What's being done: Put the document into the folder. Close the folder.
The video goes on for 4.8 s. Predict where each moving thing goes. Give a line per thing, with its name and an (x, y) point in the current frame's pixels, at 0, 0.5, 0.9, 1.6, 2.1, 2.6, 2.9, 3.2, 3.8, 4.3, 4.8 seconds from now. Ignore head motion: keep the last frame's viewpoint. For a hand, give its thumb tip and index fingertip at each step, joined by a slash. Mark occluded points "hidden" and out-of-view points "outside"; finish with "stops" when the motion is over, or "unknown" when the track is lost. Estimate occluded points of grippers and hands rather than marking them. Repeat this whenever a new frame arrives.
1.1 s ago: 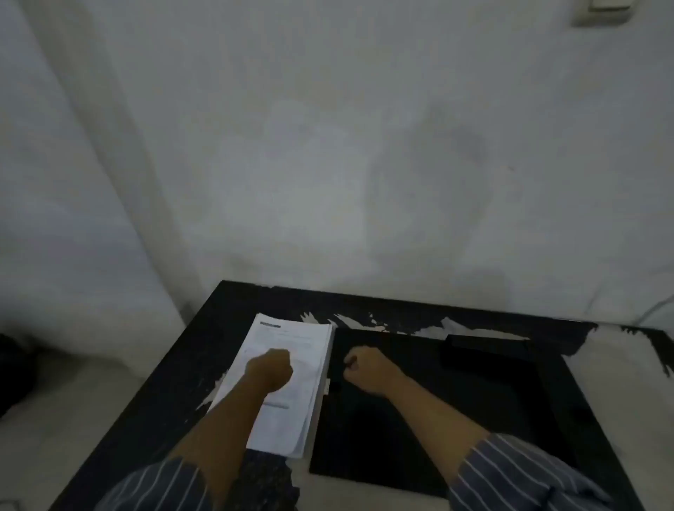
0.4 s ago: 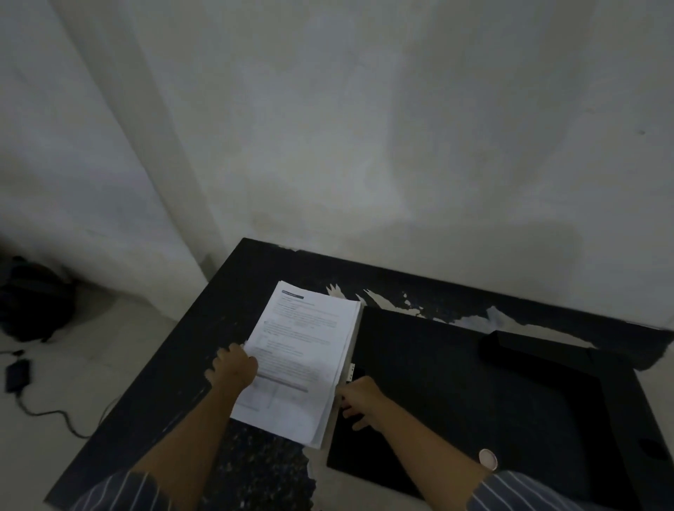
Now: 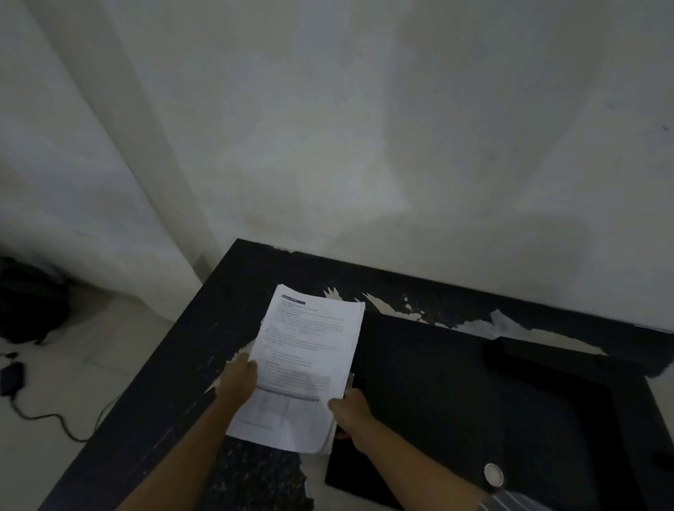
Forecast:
stack of white printed papers: (300, 366) (351, 366) (418, 406) (470, 438) (474, 439) (556, 463) (597, 466) (603, 469) stops
black box folder: (490, 427) (490, 427) (490, 427) (490, 427) (490, 427) (490, 427) (490, 427) (490, 427) (490, 427) (490, 427) (505, 449)
left hand: (248, 362)/(247, 364) (295, 371)/(304, 376) (355, 396)/(364, 404) (400, 407)/(407, 423) (408, 414)/(398, 408) (490, 453)/(465, 420) (537, 476)/(517, 435) (531, 485)/(517, 437) (368, 432)/(366, 404) (350, 417)/(340, 402) (360, 408)/(344, 397)
right hand: (335, 406)/(328, 397) (394, 414)/(381, 407) (480, 452)/(475, 434) (592, 503)/(635, 483) (589, 504)/(635, 486) (594, 507)/(641, 489) (596, 508)/(641, 489) (597, 509)/(641, 490) (475, 463)/(501, 433) outside/(447, 439) outside/(447, 448)

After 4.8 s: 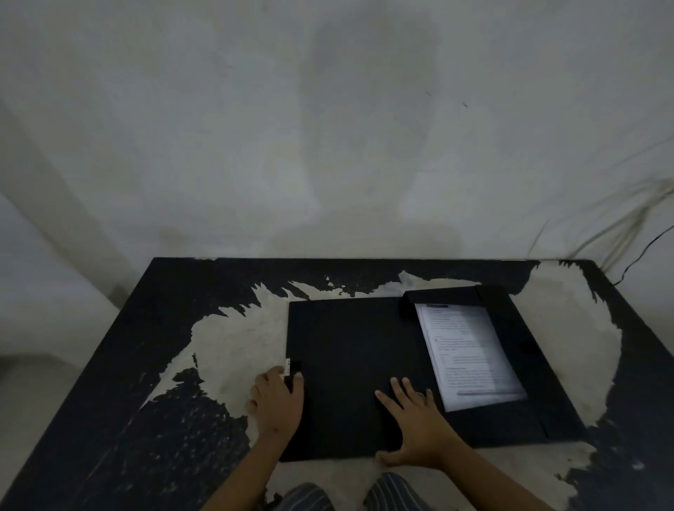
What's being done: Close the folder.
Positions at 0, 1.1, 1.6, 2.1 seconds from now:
black box folder: (415, 369) (451, 357) (502, 360) (483, 368)
left hand: (296, 374)/(282, 372) (412, 347)/(421, 329) (451, 407)/(453, 378) (457, 414)/(457, 382)
right hand: (378, 457)/(377, 388) (412, 297)/(425, 257) (550, 339)/(554, 304) (513, 356)/(541, 348)

